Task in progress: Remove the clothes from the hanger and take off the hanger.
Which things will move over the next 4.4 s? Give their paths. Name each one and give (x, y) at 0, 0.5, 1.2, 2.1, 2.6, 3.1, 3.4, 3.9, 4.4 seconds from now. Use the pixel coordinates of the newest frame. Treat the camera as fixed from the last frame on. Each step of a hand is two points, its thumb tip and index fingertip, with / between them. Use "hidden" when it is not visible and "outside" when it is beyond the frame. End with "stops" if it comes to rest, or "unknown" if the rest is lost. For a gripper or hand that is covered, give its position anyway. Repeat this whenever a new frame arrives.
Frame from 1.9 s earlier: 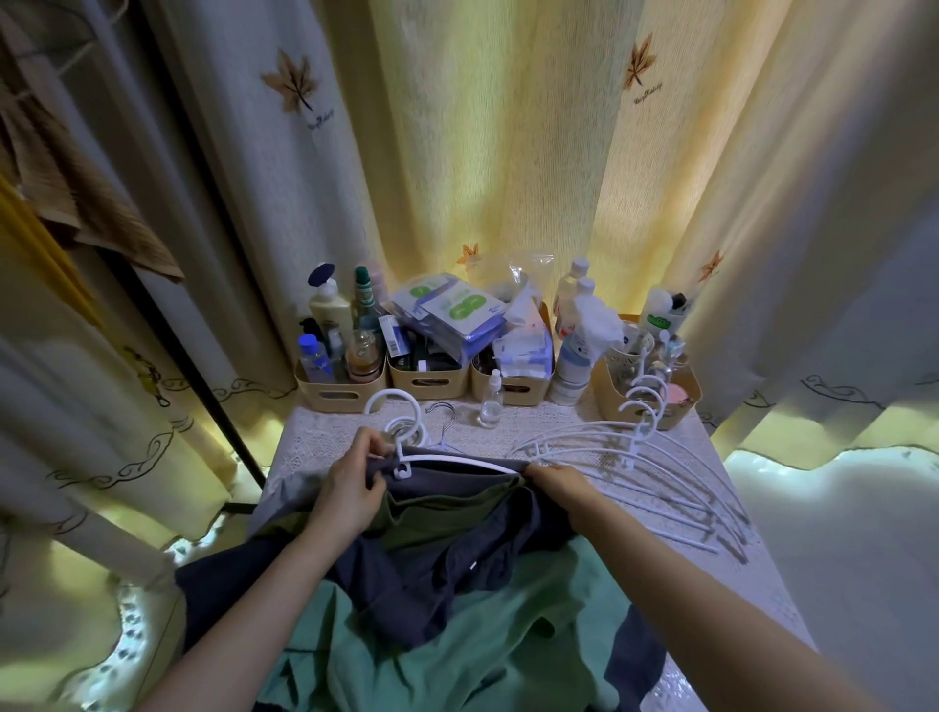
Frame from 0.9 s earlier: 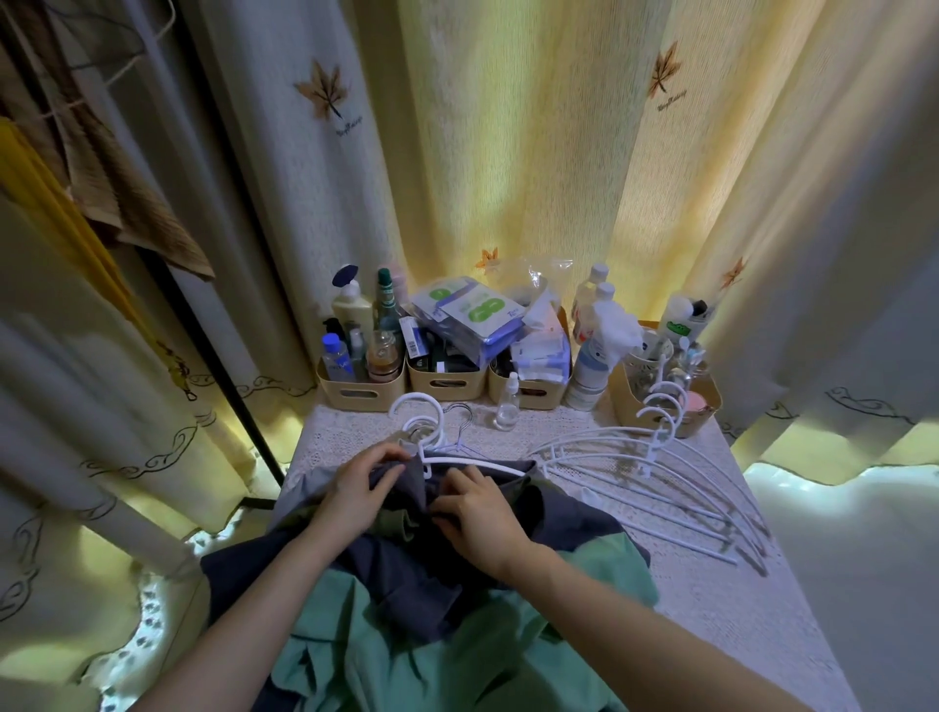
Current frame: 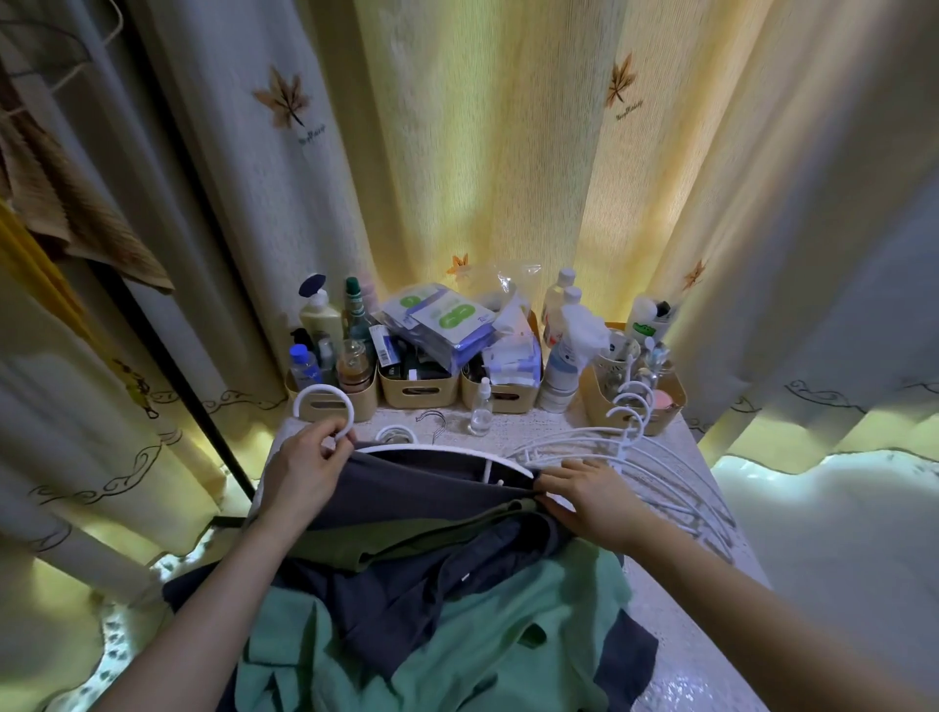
white plastic hanger: (374, 451) (408, 471) (453, 449) (424, 472) (402, 445) (396, 456) (399, 448) (413, 456) (413, 449)
left hand: (350, 436)/(356, 440) (395, 464)/(402, 459) (333, 493)/(345, 484) (383, 480)/(382, 481) (364, 454)/(363, 449) (367, 479)/(378, 477) (358, 468)/(369, 463) (387, 464)/(395, 458) (380, 461)/(383, 462)
right hand: (535, 495)/(533, 493) (478, 453)/(472, 450) (470, 452)/(461, 445) (448, 473)/(443, 463) (423, 436)/(418, 427) (476, 465)/(466, 453) (511, 468)/(520, 464) (506, 454)/(513, 471) (552, 441)/(546, 429)

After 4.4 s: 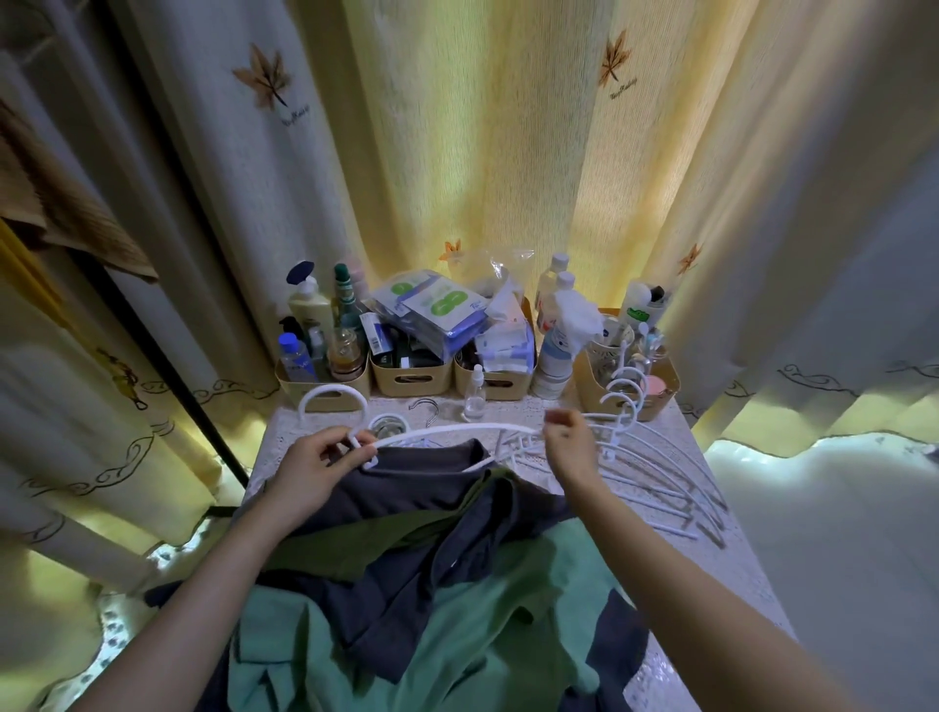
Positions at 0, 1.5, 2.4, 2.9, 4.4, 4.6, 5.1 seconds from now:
white plastic hanger: (403, 437) (599, 477) (623, 487) stops
lavender wire hanger: (425, 443) (425, 443) (418, 454) (411, 453) (354, 460) (355, 445) (374, 453)
dark gray shirt: (411, 484) (422, 541) (436, 600) stops
light gray collared shirt: (254, 512) (254, 512) (414, 507) (406, 508) (398, 508) (388, 504) (400, 503)
left hand: (370, 449)/(373, 451) (406, 585)/(404, 538) (389, 469)/(381, 472) (356, 461)/(352, 453) (296, 431)/(317, 441) (298, 419)/(317, 430) (327, 429)/(348, 427)
right hand: (545, 428)/(539, 415) (587, 436)/(582, 442) (498, 461)/(498, 467) (496, 484)/(482, 478) (511, 504)/(495, 507) (494, 505)/(483, 513) (486, 493)/(494, 464)

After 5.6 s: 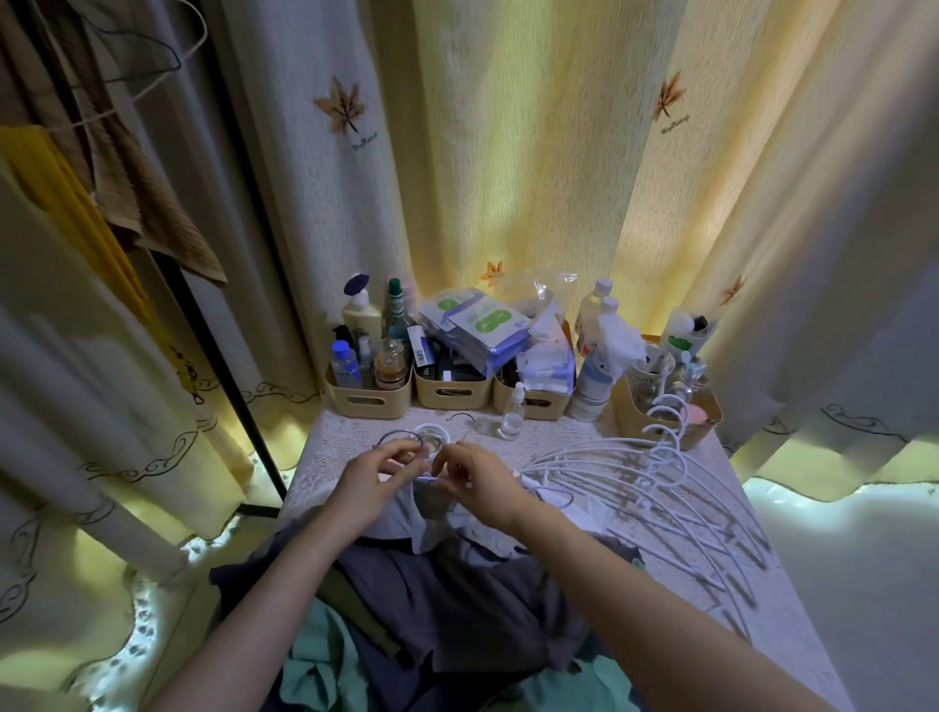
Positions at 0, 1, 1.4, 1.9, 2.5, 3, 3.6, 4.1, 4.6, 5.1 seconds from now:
lavender wire hanger: (427, 479) (655, 502) (657, 501) (657, 501) (657, 501) (657, 501) (657, 501) (657, 501) (657, 501) hidden
lavender wire hanger: hidden (468, 458) (468, 458) (466, 456) (405, 454) (419, 461) (418, 452) (464, 473) (618, 492) (647, 506)
light gray collared shirt: (433, 521) (488, 528) (453, 555) stops
white T-shirt: (565, 514) (565, 514) (374, 495) (421, 502) (387, 501) (427, 507) (432, 504) (436, 507) (434, 519) (427, 556)
left hand: (425, 468)/(429, 454) (455, 550)/(467, 536) (457, 506)/(463, 504) (378, 466)/(378, 467) (381, 465)/(386, 450) (410, 454)/(410, 462) (389, 438)/(389, 458) (442, 469)/(443, 476) (419, 522)/(410, 503) (441, 533)/(434, 546)
right hand: (438, 479)/(437, 473) (683, 512)/(683, 502) (524, 479)/(515, 470) (510, 472)/(511, 466) (432, 449)/(417, 440) (511, 477)/(499, 468) (543, 493)/(559, 485) (505, 447)/(511, 439) (575, 423)/(572, 443) (661, 480)/(666, 509)

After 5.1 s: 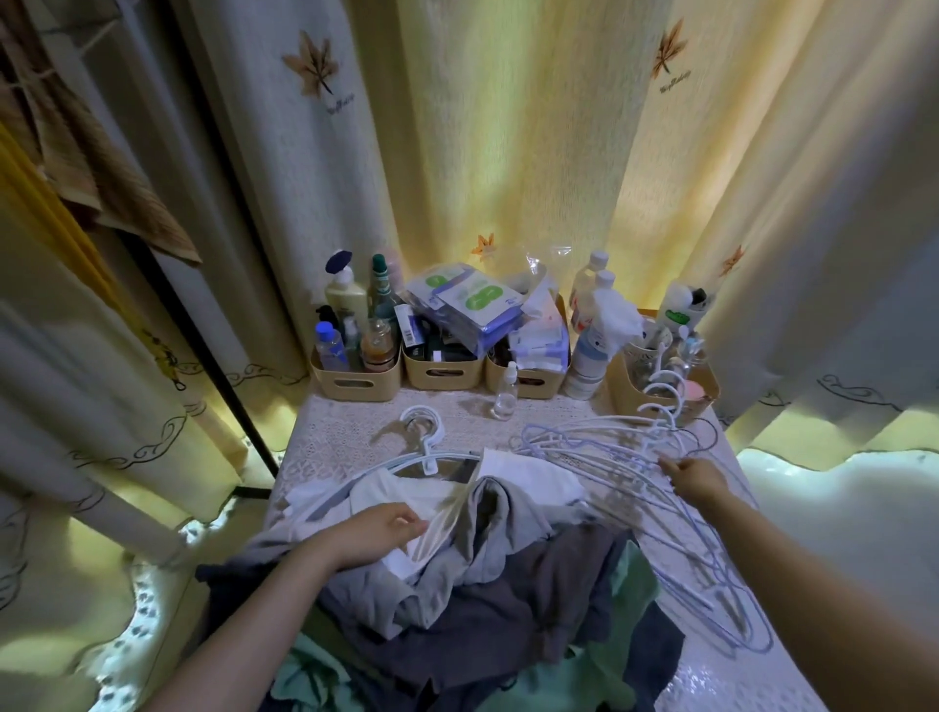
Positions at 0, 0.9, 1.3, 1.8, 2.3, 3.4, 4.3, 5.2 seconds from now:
white plastic hanger: (430, 462) (430, 462) (441, 474) (440, 474) (443, 477) (423, 472) (654, 440) (645, 448)
white T-shirt: (418, 543) (397, 544) (397, 544) (397, 544) (397, 544) (397, 544) hidden hidden
off-white shirt: (418, 496) (447, 496) (427, 493) (437, 507) (442, 516) (434, 512) (451, 514) (424, 524)
left hand: (431, 520)/(426, 532) (395, 479)/(385, 465) (422, 484)/(397, 487) (409, 484)/(417, 467) (425, 496)/(423, 481) (398, 480)/(390, 493) (416, 495)/(395, 465) (405, 509)/(373, 462)
right hand: (658, 459)/(662, 488) (558, 543)/(567, 558) (509, 463)/(513, 451) (532, 479)/(526, 481) (536, 482)/(545, 483) (556, 472)/(559, 488) (677, 443)/(672, 433) (483, 486)/(480, 488)

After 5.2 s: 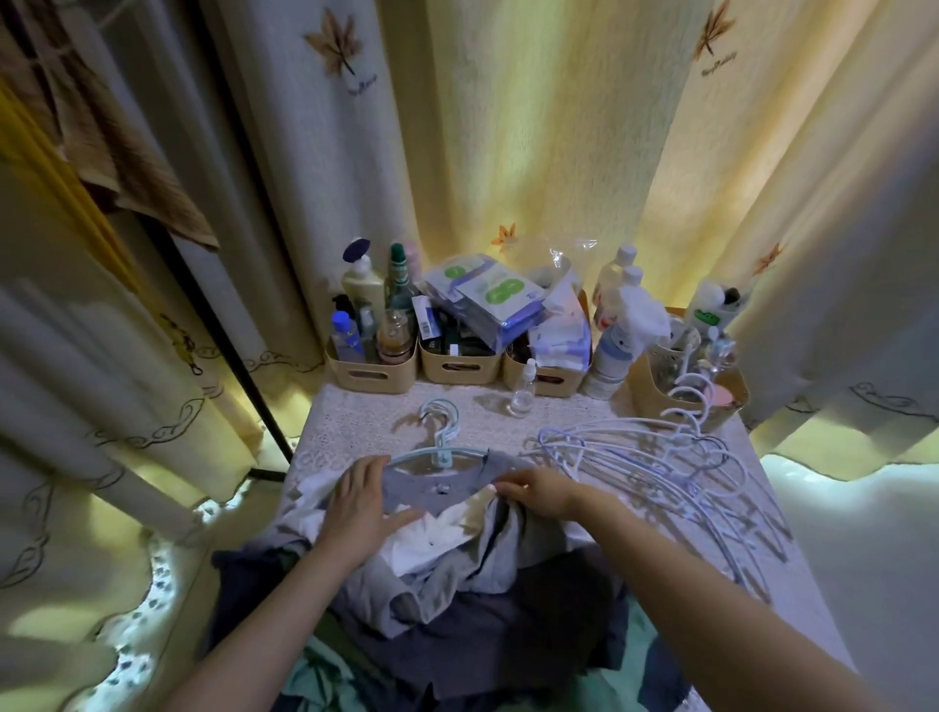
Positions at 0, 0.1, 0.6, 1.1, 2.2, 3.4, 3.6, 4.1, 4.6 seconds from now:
pale teal plastic hanger: (443, 458) (443, 458) (445, 449) (468, 457) (415, 441) (698, 496) (683, 498) (677, 493) (677, 493)
off-white shirt: (437, 534) (435, 529) (409, 547) stops
blue-gray T-shirt: (440, 489) (440, 489) (444, 479) (448, 484) (440, 497) (455, 532) (444, 542) (428, 511) (418, 513)
white T-shirt: hidden hidden hidden hidden hidden (410, 488) (410, 488) (441, 489) (439, 484)
left hand: (416, 507)/(385, 457) (403, 487)/(372, 450) (394, 472)/(386, 477) (436, 468)/(443, 452) (380, 446)/(382, 442) (425, 529)/(423, 535) (426, 553)/(405, 558) (405, 474)/(381, 441) (383, 477)/(368, 460)
right hand: (497, 487)/(493, 488) (498, 496)/(509, 511) (520, 464)/(517, 449) (483, 460)/(468, 453) (568, 484)/(562, 492) (698, 481)/(699, 493) (708, 488)/(706, 500) (500, 515)/(533, 535) (536, 486)/(546, 484)

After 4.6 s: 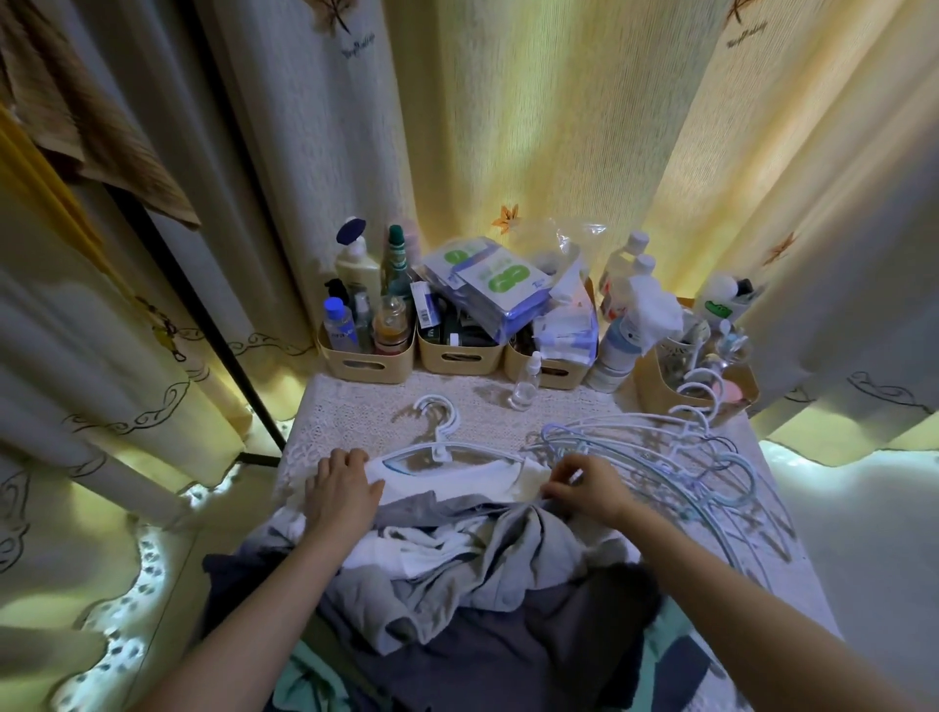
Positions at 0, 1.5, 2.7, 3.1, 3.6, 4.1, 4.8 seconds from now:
white plastic hanger: (440, 452) (417, 447) (691, 496) (686, 487) (686, 487) (686, 487) hidden
pale teal plastic hanger: hidden (443, 454) (443, 454) (443, 454) (442, 456) (433, 454) (517, 439)
white T-shirt: (440, 483) (450, 481) (413, 520) (597, 531) stops
cream white T-shirt: hidden hidden (453, 487) (440, 492) (430, 497) (439, 490) (443, 486)
left hand: (382, 475)/(365, 456) (389, 452)/(390, 463) (430, 526)/(430, 518) (383, 477)/(362, 455) (389, 471)/(388, 478) (403, 451)/(399, 460) (423, 436)/(419, 434)
right hand: (541, 486)/(552, 484) (579, 488)/(556, 490) (703, 490)/(704, 484) (617, 451)/(610, 442) (515, 456)/(507, 448) (548, 475)/(539, 466) (525, 423)/(516, 436)

